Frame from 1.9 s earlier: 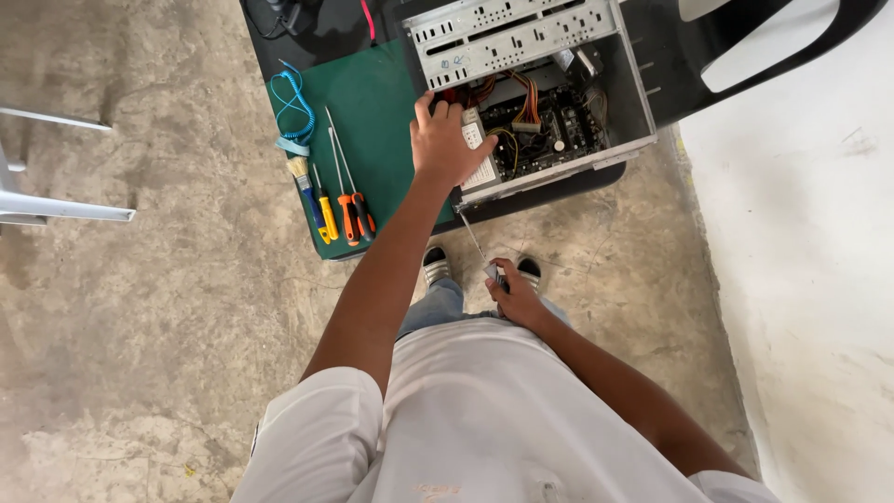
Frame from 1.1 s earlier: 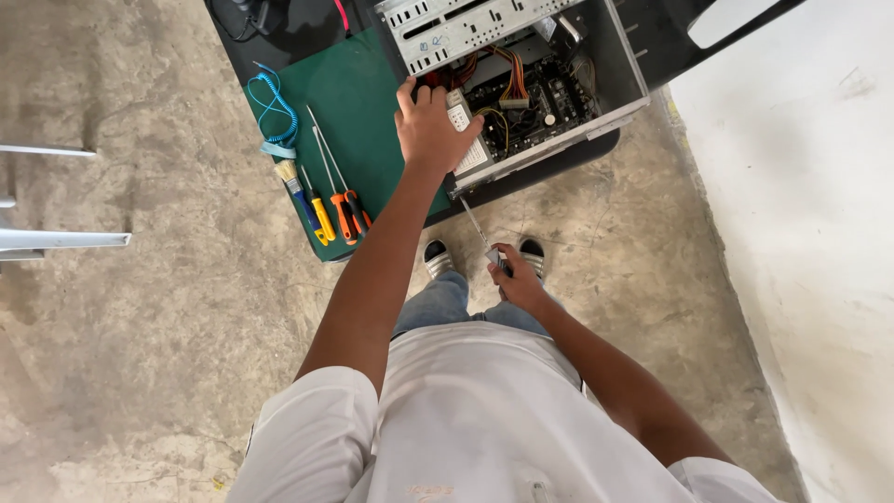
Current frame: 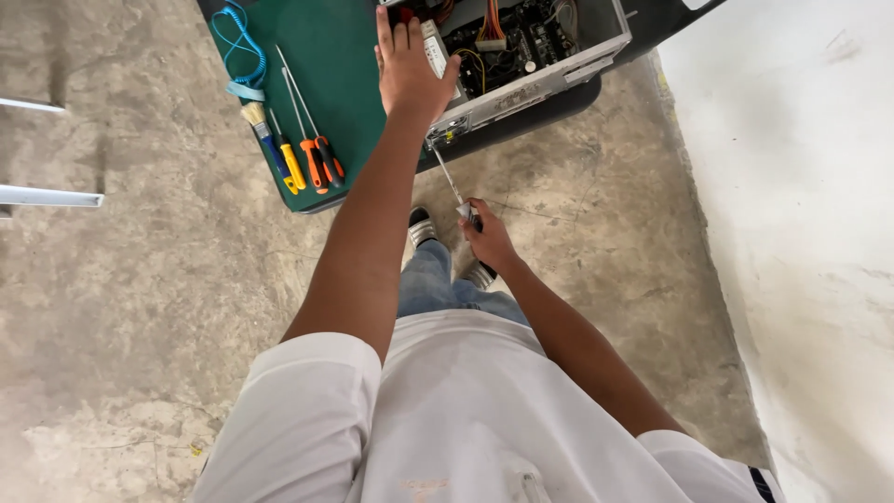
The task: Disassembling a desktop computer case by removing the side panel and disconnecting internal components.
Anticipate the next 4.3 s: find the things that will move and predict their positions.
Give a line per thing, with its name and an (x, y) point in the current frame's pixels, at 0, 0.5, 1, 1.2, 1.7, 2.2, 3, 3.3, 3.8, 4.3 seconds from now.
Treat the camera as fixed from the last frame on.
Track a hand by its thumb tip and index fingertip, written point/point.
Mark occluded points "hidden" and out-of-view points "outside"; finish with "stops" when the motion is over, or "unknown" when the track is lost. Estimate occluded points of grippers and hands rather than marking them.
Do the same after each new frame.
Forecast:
left hand: (458, 57)/(411, 17) (459, 64)/(418, 22) (459, 92)/(422, 29) (460, 92)/(419, 28) (460, 91)/(418, 27) (466, 87)/(418, 22) (465, 120)/(422, 23) stops
right hand: (460, 217)/(461, 203) (463, 217)/(463, 203) (460, 220)/(461, 203) (459, 219)/(461, 204) (455, 219)/(459, 207) (450, 224)/(459, 210) (458, 214)/(447, 224) (450, 218)/(461, 224) (448, 220)/(450, 224) (455, 197)/(454, 227)

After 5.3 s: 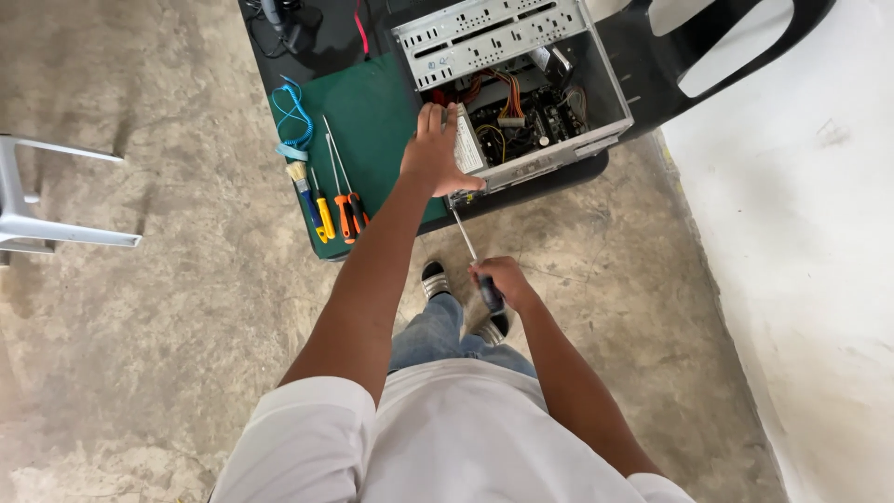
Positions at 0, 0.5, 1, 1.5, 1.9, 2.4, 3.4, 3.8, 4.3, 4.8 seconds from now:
left hand: (484, 183)/(451, 102) (484, 181)/(450, 103) (484, 182)/(450, 104) (483, 184)/(447, 101) (484, 184)/(448, 102) (479, 170)/(446, 118) (450, 208)/(448, 212) stops
right hand: (474, 259)/(469, 273) (470, 258)/(466, 253) (456, 265)/(473, 254) (458, 271)/(459, 253) (458, 267)/(469, 257) (464, 251)/(460, 261) (469, 259)/(463, 258) (471, 255)/(468, 255) (477, 253)/(476, 256) (471, 260)/(470, 264)

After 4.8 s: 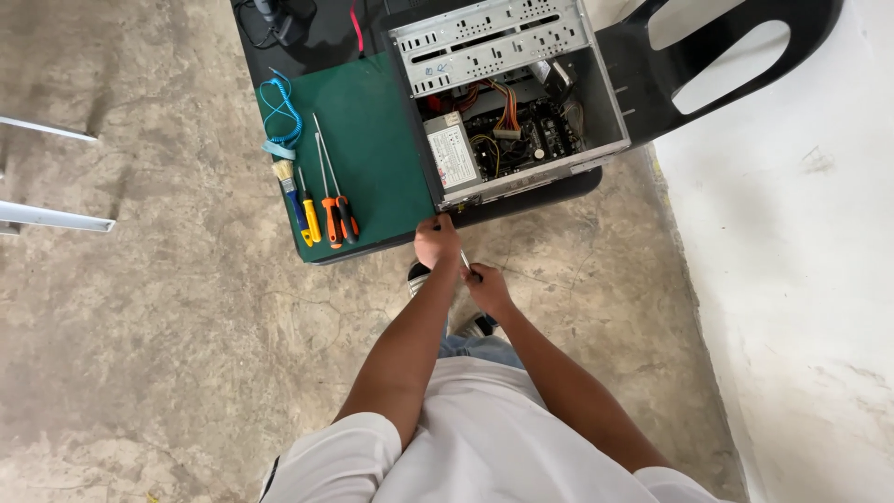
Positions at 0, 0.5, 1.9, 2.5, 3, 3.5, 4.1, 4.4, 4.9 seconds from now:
long screwdriver with dark blue and grey handle: (471, 271) (478, 271) (470, 275) (475, 274) (477, 269) (485, 274) (489, 276) (485, 265) (385, 202)
left hand: (444, 219)/(444, 219) (458, 212)/(452, 216) (446, 216)/(447, 222) (444, 215)/(447, 220) (452, 219)/(456, 228) (442, 218)/(450, 219) (432, 233)/(440, 237) (349, 151)/(351, 157) (320, 92)/(319, 93)
right hand: (463, 269)/(462, 273) (475, 276)/(470, 281) (467, 274)/(462, 274) (471, 276)/(466, 275) (471, 272)/(468, 276) (477, 275)/(474, 278) (477, 278)/(477, 276) (475, 272)/(475, 268) (373, 201)/(385, 217)

